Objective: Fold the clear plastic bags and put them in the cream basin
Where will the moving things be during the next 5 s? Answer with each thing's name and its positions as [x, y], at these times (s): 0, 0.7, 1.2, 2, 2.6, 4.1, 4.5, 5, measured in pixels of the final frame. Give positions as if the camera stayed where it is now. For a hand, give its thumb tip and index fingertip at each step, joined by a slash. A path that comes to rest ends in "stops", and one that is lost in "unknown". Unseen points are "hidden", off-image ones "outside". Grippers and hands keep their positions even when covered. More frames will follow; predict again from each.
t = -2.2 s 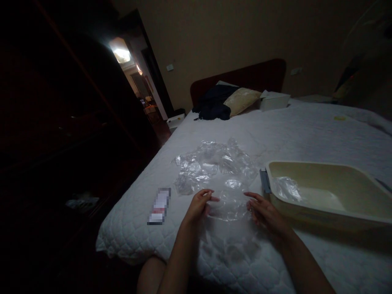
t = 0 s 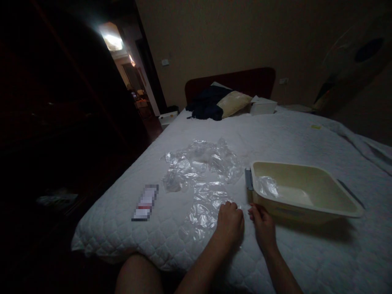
clear plastic bag: [211, 214] [222, 217] [224, 218] [221, 218] [209, 210] [205, 208] [212, 220] [206, 212]
left hand: [242, 217]/[242, 218] [218, 198]/[218, 202] [220, 195]/[221, 203] [213, 191]/[213, 193] [236, 227]/[231, 215] [234, 225]/[230, 214] [186, 220]/[188, 214] [181, 227]/[183, 222]
right hand: [253, 207]/[250, 205] [229, 194]/[227, 192] [231, 197]/[231, 193] [228, 200]/[228, 199] [228, 200]/[229, 197] [236, 198]/[233, 207] [242, 196]/[237, 203] [194, 232]/[192, 232]

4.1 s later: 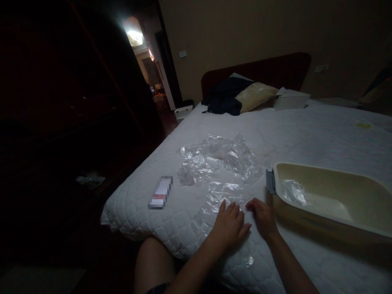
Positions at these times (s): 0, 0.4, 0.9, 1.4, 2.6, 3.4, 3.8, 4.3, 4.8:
clear plastic bag: [219, 206] [226, 219] [221, 210] [223, 216] [220, 206] [214, 215] [214, 219] [216, 221] [224, 220]
left hand: [251, 227]/[246, 216] [199, 214]/[201, 209] [194, 220]/[196, 216] [189, 216]/[190, 212] [198, 217]/[200, 211] [202, 213]/[203, 210] [202, 215]/[205, 215] [202, 214]/[205, 215] [207, 194]/[207, 198]
right hand: [254, 200]/[249, 209] [261, 198]/[254, 205] [207, 228]/[205, 227] [194, 236]/[193, 232] [206, 214]/[205, 213] [217, 212]/[214, 204] [221, 208]/[217, 206] [219, 203]/[216, 200] [241, 192]/[240, 195]

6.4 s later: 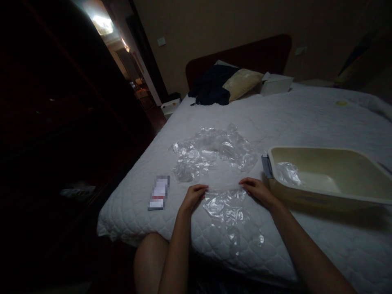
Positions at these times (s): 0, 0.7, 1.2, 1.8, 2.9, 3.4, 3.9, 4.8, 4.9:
clear plastic bag: [228, 216] [228, 214] [228, 214] [228, 214] [226, 211] [226, 212] [226, 216] [221, 221] [224, 216]
left hand: [207, 190]/[208, 187] [205, 188]/[205, 186] [207, 190]/[206, 186] [210, 191]/[208, 187] [204, 196]/[204, 195] [204, 198]/[204, 196] [203, 201]/[204, 197] [204, 199]/[210, 201] [200, 197]/[207, 199]
right hand: [241, 185]/[240, 185] [241, 183]/[242, 185] [241, 187]/[240, 180] [241, 187]/[240, 182] [240, 192]/[242, 194] [241, 194]/[240, 192] [243, 195]/[240, 192] [228, 197]/[227, 196] [239, 195]/[238, 194]

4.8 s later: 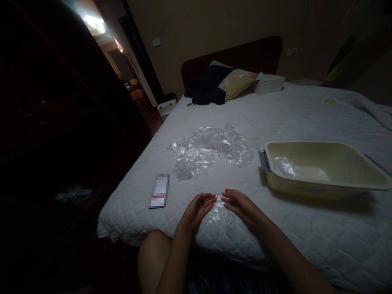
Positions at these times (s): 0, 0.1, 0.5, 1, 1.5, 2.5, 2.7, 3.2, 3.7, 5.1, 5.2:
clear plastic bag: [222, 215] [224, 210] [226, 209] [225, 209] [225, 202] [225, 201] [226, 202] [226, 203] [226, 203] [223, 207] [225, 207]
left hand: [204, 194]/[210, 196] [200, 193]/[207, 195] [195, 195]/[195, 194] [208, 202]/[204, 192] [210, 201]/[208, 195] [211, 196]/[210, 195] [212, 200]/[211, 200] [211, 202]/[209, 202] [211, 201]/[210, 202] [203, 200]/[204, 196] [207, 202]/[211, 200]
right hand: [228, 191]/[227, 191] [238, 189]/[237, 188] [249, 187]/[248, 185] [238, 193]/[239, 192] [239, 187]/[241, 188] [239, 192]/[241, 189] [240, 194]/[244, 194] [241, 198]/[243, 197] [240, 197]/[244, 196] [247, 209]/[242, 203] [247, 208]/[242, 201]

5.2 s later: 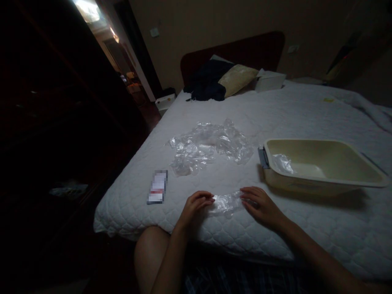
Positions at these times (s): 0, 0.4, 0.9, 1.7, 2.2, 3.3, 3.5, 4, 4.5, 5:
clear plastic bag: [224, 203] [231, 200] [226, 204] [230, 201] [229, 203] [223, 203] [222, 202] [221, 193] [220, 189] [219, 186]
left hand: [206, 198]/[209, 196] [212, 200]/[216, 200] [208, 195]/[212, 196] [217, 190]/[217, 191] [223, 197]/[222, 198] [214, 208]/[219, 205] [214, 208]/[219, 205] [215, 206]/[216, 196] [215, 194]/[214, 199] [215, 193]/[214, 198]
right hand: [245, 204]/[240, 197] [235, 193]/[224, 193] [249, 191]/[244, 191] [251, 203]/[250, 206] [238, 201]/[241, 200] [237, 209]/[227, 202] [235, 208]/[227, 201] [232, 201]/[229, 202] [231, 197]/[229, 191] [228, 200]/[223, 194]

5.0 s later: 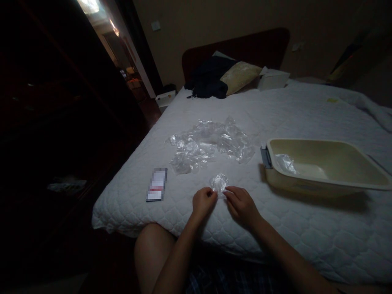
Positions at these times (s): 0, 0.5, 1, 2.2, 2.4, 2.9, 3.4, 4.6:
clear plastic bag: [220, 185] [220, 186] [220, 188] [224, 202] [228, 202] [282, 173] [307, 156] [284, 161]
left hand: [216, 192]/[214, 197] [214, 200]/[219, 191] [217, 200]/[220, 192] [218, 197]/[217, 198] [220, 199]/[219, 197] [212, 197]/[212, 194] stops
right hand: [229, 199]/[224, 192] [225, 198]/[218, 193] [231, 197]/[223, 189] [230, 195]/[229, 193] [233, 193]/[232, 193] [293, 166]/[289, 163] [317, 147]/[317, 151] [280, 161]/[278, 157]

